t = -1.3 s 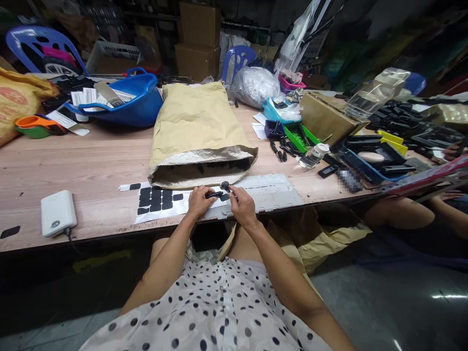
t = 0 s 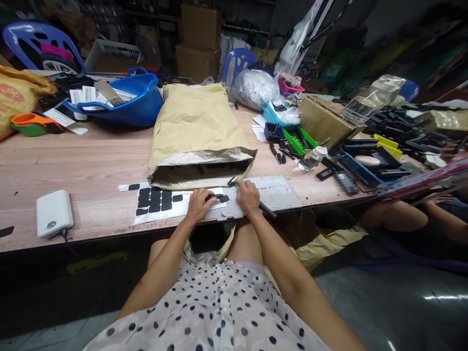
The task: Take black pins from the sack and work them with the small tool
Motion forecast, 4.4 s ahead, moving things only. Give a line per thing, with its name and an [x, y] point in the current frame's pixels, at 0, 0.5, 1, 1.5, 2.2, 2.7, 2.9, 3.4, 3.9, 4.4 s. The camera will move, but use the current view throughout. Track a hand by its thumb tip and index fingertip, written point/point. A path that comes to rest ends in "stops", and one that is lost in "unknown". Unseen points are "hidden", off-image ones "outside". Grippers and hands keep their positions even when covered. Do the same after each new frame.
small hammer with black handle: [242, 188] [242, 187] [242, 187] [241, 188] [234, 189] [227, 194] [223, 199] [242, 187] stops
black pin: hidden hidden hidden [212, 186] [214, 195] [213, 196] [211, 196] [215, 196] [220, 200] hidden
left hand: [214, 197]/[215, 197] [207, 240]/[209, 239] [208, 169]/[203, 171] [211, 188]/[211, 186] [212, 198]/[213, 195] [213, 197]/[214, 195] [213, 198]/[214, 195] [213, 198]/[214, 196] [215, 202]/[215, 205] [208, 239]/[210, 238]
right hand: [239, 187]/[235, 182] [238, 187]/[235, 182] [238, 188]/[235, 182] [237, 187]/[234, 182] [235, 190]/[228, 184] [227, 196]/[220, 190] [222, 199]/[216, 194] [239, 186]/[236, 181] stops

